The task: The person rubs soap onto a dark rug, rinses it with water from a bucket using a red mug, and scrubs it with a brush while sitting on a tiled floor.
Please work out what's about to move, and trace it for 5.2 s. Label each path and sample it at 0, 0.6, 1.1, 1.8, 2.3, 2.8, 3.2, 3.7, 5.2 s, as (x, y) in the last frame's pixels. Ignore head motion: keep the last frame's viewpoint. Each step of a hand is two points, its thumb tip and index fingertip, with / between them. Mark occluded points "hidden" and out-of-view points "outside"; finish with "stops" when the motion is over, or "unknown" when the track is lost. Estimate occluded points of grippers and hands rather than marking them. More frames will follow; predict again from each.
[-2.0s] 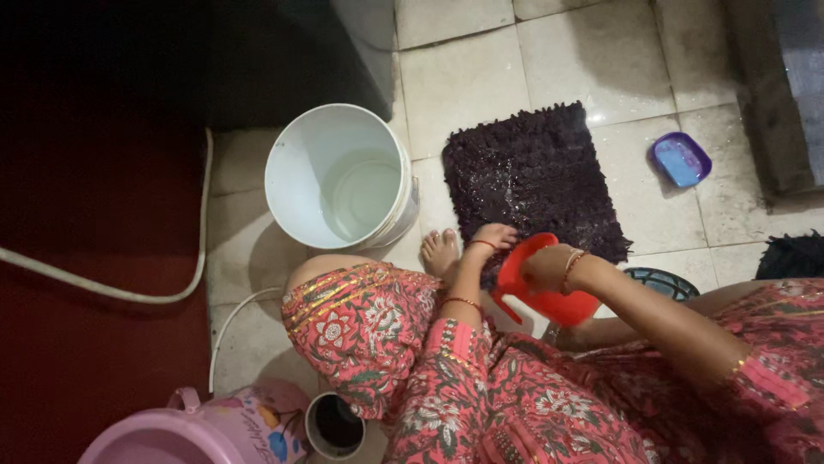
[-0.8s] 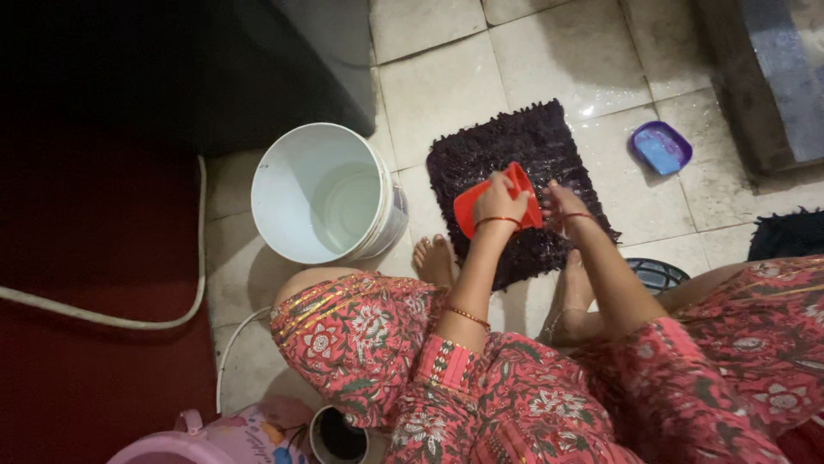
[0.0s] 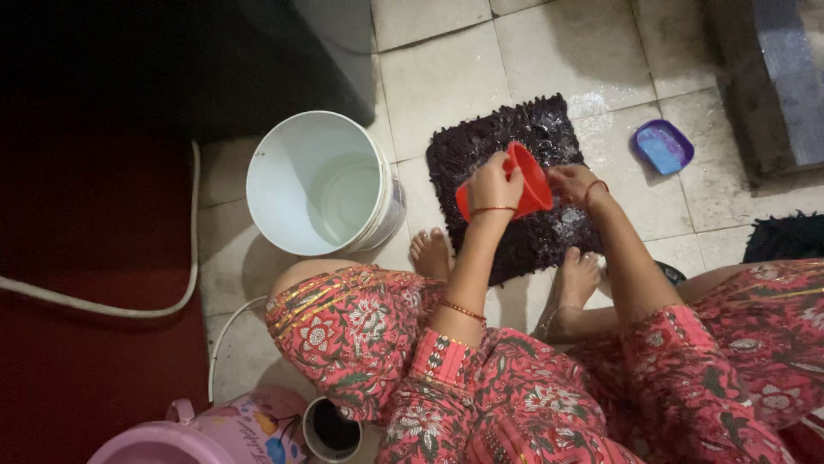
red plastic mug: (507, 184) (539, 214) (650, 189) (668, 212) stops
left hand: (519, 166)/(511, 156) (546, 193)/(545, 195) (508, 209)/(497, 192) (495, 244)/(479, 225) (508, 234)/(479, 201) (488, 227)/(469, 201) stops
right hand: (549, 168)/(544, 172) (572, 198)/(557, 201) (656, 208)/(676, 206) (594, 197)/(612, 193) (506, 197)/(529, 165) (490, 214)/(494, 183) (493, 207)/(504, 183) (498, 226)/(508, 203) (508, 176)/(523, 149)

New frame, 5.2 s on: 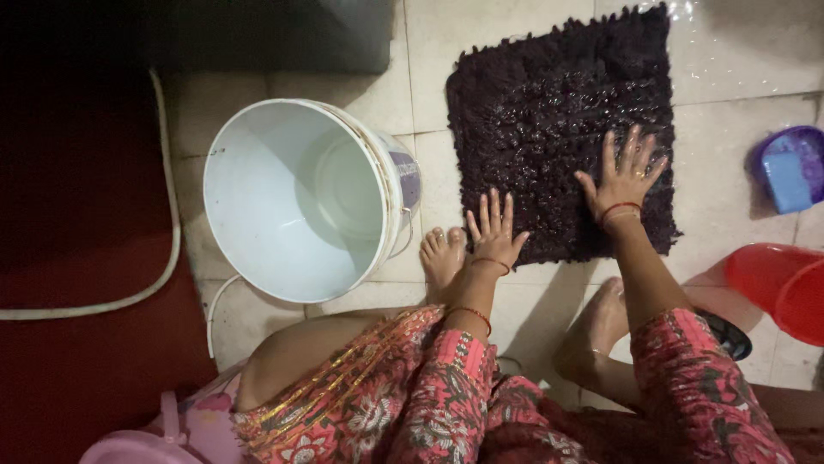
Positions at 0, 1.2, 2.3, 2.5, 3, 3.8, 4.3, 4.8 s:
left hand: (528, 232)/(508, 195) (544, 247)/(519, 193) (536, 251)/(519, 203) (542, 252)/(518, 197) (545, 254)/(521, 199) (542, 251)/(519, 197) (532, 251)/(520, 197) (511, 264)/(471, 232)
right hand: (578, 170)/(613, 130) (557, 190)/(576, 151) (462, 164)/(469, 118) (553, 119)/(585, 73) (536, 177)/(558, 133) (583, 205)/(629, 183) (545, 219)/(585, 191) (540, 250)/(568, 206)

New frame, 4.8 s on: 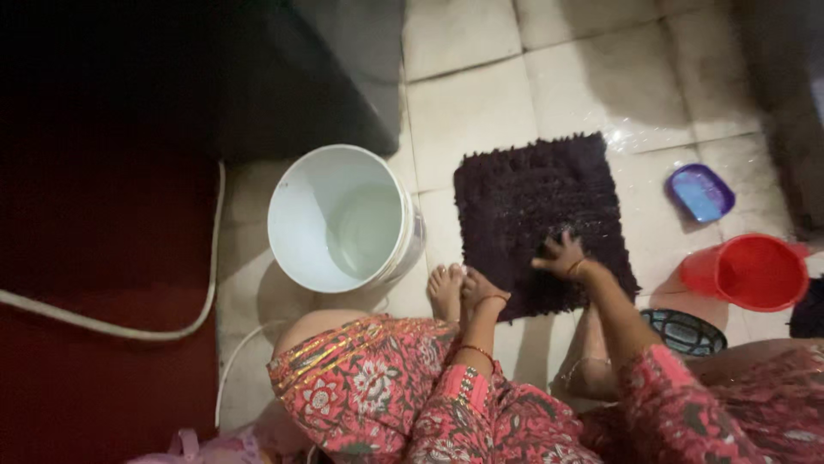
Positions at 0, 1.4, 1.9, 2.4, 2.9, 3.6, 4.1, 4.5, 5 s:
dark purple shaggy rug: (542, 224) (542, 224) (542, 224) (542, 224) (542, 224) (548, 209) (556, 202) (550, 202) (543, 207)
left hand: (506, 288)/(469, 265) (502, 280)/(486, 270) (512, 290)/(500, 274) (507, 285)/(495, 275) (493, 273)/(488, 258) (552, 237)/(546, 225) (549, 266)/(537, 253) (597, 269)/(565, 239) (525, 240)/(522, 235)
right hand: (526, 266)/(543, 233) (525, 319)/(529, 272) (526, 316)/(526, 269) (524, 320)/(526, 267) (523, 321)/(525, 267) (561, 237)/(565, 231) (667, 160)/(684, 150) (667, 184)/(697, 151) (659, 191)/(669, 157)

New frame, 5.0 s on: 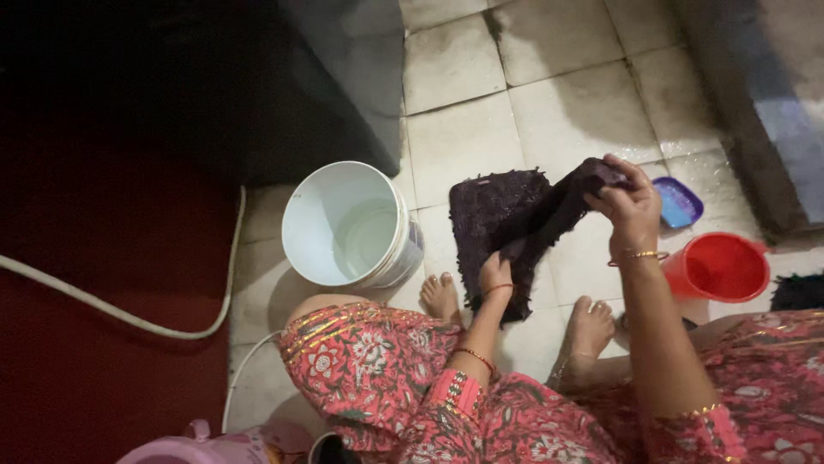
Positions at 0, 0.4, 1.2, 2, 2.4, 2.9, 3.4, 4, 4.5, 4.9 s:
dark purple shaggy rug: (521, 226) (517, 233) (514, 226) (536, 225) (537, 232) (544, 250) (531, 248) (536, 248) (525, 244) (540, 246)
left hand: (507, 255)/(505, 251) (509, 232)/(500, 236) (522, 233)/(505, 226) (534, 284)/(510, 259) (527, 272)/(509, 253) (555, 315)/(543, 306) (512, 252)/(518, 264) (507, 250)/(519, 260) (505, 259)/(504, 231) (500, 259)/(490, 241)
right hand: (606, 188)/(612, 161) (581, 213)/(592, 206) (543, 219)/(537, 210) (582, 211)/(583, 194) (585, 222)/(580, 202) (570, 211)/(564, 189) (516, 231)/(522, 210) (517, 257)/(508, 235) (543, 225)/(538, 213) (571, 213)/(575, 202)

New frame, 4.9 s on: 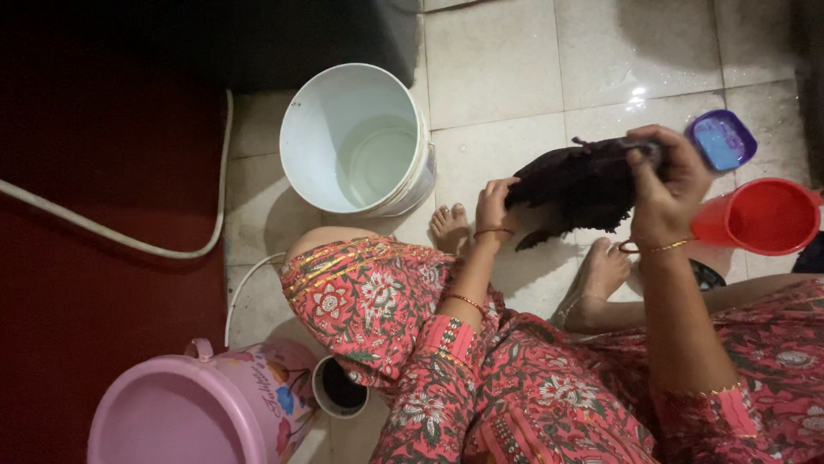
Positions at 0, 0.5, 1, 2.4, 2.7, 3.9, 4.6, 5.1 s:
dark purple shaggy rug: (579, 187) (599, 170) (602, 164) (616, 142) (636, 154) (591, 119) (557, 161) (558, 158)
left hand: (524, 200)/(516, 180) (475, 164)/(467, 162) (489, 182)/(505, 170) (484, 133)/(500, 105) (503, 130)/(500, 112) (511, 130)/(496, 124) (497, 237)/(496, 236) (514, 242)/(509, 216)
right hand: (630, 150)/(638, 137) (694, 135)/(702, 124) (693, 135)/(697, 122) (778, 110)/(806, 81) (798, 123)/(819, 99) (709, 22)/(707, 21) (633, 222)/(641, 214) (586, 217)/(606, 189)

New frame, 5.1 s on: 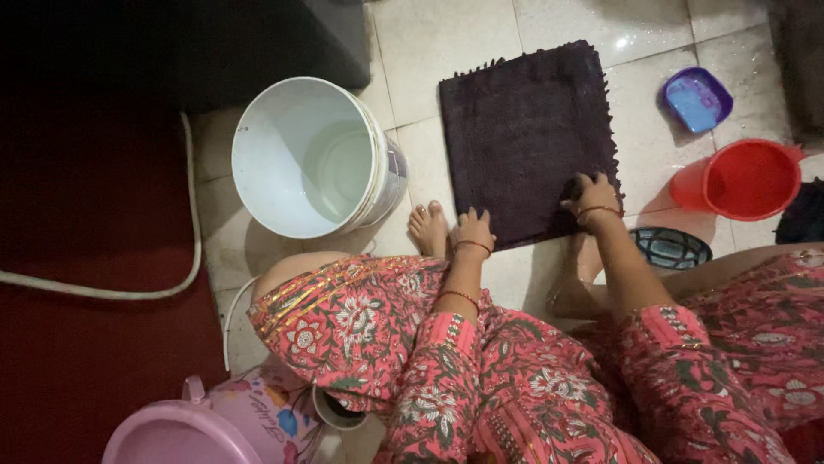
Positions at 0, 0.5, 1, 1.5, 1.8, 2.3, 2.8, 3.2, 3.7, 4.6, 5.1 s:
red plastic mug: (739, 180) (739, 180) (739, 180) (739, 180) (739, 180) (739, 180) (739, 180) (739, 180) (739, 180) (560, 87) (329, 186)
white plastic bucket: (317, 159) (317, 159) (317, 159) (317, 159) (317, 159) (317, 159) (317, 159) (317, 159) (317, 159) (317, 163) (340, 174)
left hand: (494, 240)/(486, 214) (504, 249)/(492, 205) (502, 240)/(489, 191) (495, 251)/(485, 221) (505, 248)/(489, 237) (538, 242)/(526, 226) (543, 254)/(530, 237) (564, 255)/(549, 237) (476, 178)/(478, 174) (383, 186)/(401, 167) (412, 197)/(421, 186)
right hand: (563, 205)/(579, 174) (527, 204)/(559, 163) (525, 190)/(558, 146) (541, 213)/(560, 162) (548, 239)/(553, 194) (534, 210)/(541, 190) (549, 208)/(555, 191) (571, 180)/(594, 157) (618, 194)/(652, 188) (571, 123)/(574, 119) (355, 178)/(358, 174)

